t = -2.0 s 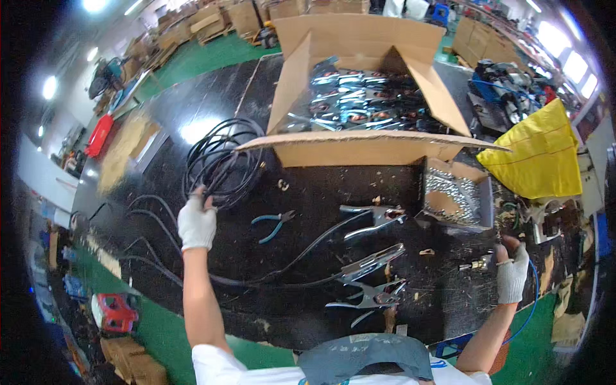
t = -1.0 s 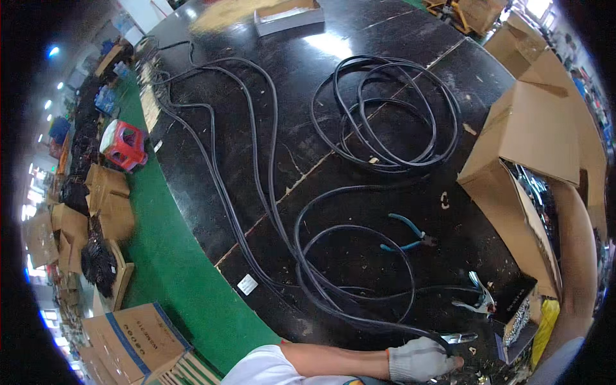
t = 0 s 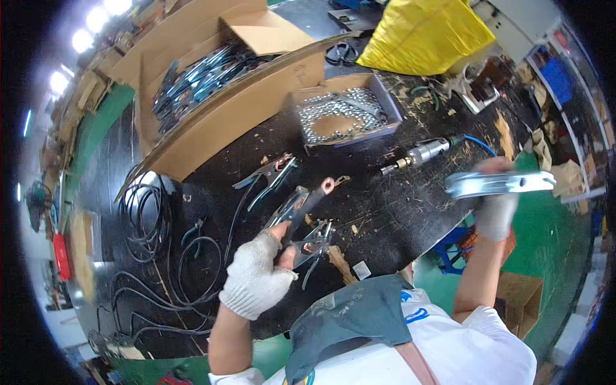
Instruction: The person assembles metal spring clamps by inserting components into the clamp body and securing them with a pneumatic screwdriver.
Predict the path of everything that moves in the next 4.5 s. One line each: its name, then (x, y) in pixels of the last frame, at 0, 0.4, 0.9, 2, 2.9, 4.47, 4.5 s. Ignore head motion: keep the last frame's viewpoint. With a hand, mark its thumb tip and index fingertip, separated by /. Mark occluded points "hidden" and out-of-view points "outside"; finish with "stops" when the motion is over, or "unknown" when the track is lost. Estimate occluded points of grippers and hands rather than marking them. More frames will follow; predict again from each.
black cable with ring terminal: (166, 241) (176, 240) (176, 236) (180, 237) (177, 233) (158, 227) (157, 231)
metal spring clamp: (501, 184) (398, 216) (351, 268) (341, 284) (340, 265) (307, 243) (305, 244)
left hand: (291, 254)/(286, 231) (319, 244)/(315, 229) (323, 285)/(329, 261) (325, 293)/(334, 255) (356, 283)/(337, 251) (318, 249)/(306, 227) (317, 250)/(305, 228)
right hand: (484, 173)/(482, 169) (397, 232)/(391, 208) (354, 295)/(342, 258) (358, 280)/(357, 272) (351, 268)/(353, 265) (337, 111)/(339, 109) (333, 113)/(335, 110)

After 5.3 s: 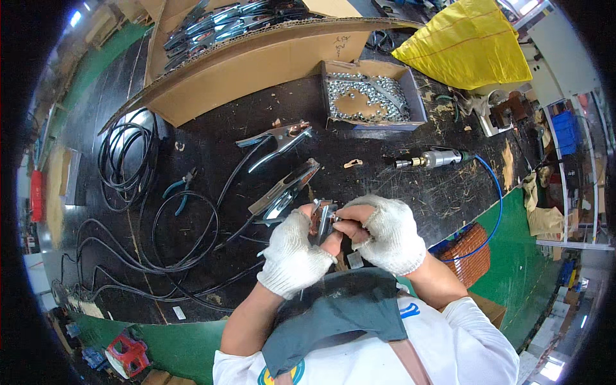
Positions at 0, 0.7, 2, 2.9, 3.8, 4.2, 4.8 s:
black cable with ring terminal: (146, 197) (148, 180) (144, 199) (145, 198) (146, 189) (147, 193) (124, 199)
metal spring clamp: (321, 226) (317, 222) (308, 226) (315, 223) (312, 216) (304, 222) (345, 233)
pneumatic screwdriver with blue hose: (438, 158) (438, 158) (462, 211) (440, 226) (426, 161) (426, 156) (426, 156)
small metal nut: (334, 218) (339, 204) (333, 215) hidden hidden hidden hidden
left hand: (338, 238)/(323, 210) (332, 231)/(316, 201) (324, 233)/(305, 210) (335, 228)/(312, 215) (330, 220)/(316, 202) (322, 187)/(315, 184) (334, 234)/(341, 223)
right hand: (338, 228)/(342, 216) (346, 259)/(349, 215) (489, 226)/(512, 169) (444, 234)/(460, 203) (442, 156)/(440, 157) (357, 241)/(355, 202) (317, 282)/(308, 261)

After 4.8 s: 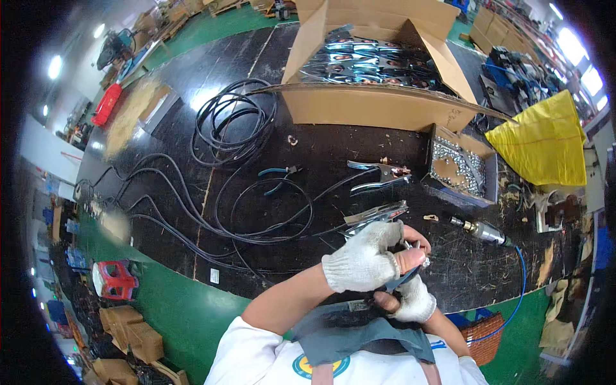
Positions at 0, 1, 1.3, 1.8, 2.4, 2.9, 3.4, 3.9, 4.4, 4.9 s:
black cable with ring terminal: (236, 154) (246, 130) (235, 138) stops
metal spring clamp: (409, 268) (250, 130) (223, 107) stops
left hand: (425, 253)/(424, 251) (221, 99)/(211, 101) (307, 188)/(311, 179) (467, 307)/(473, 292) (453, 274)/(453, 261) (444, 303)/(437, 297) (480, 256)/(472, 278) (439, 246)/(447, 279) (292, 377)/(284, 358) unknown
right hand: (375, 296)/(374, 278) (402, 256)/(408, 240) (437, 268)/(432, 251) (501, 251)/(487, 257) (579, 226)/(569, 230) (528, 242)/(529, 239) (517, 287)/(479, 286) (500, 301)/(496, 273) (547, 260)/(562, 247) (401, 285)/(403, 274)

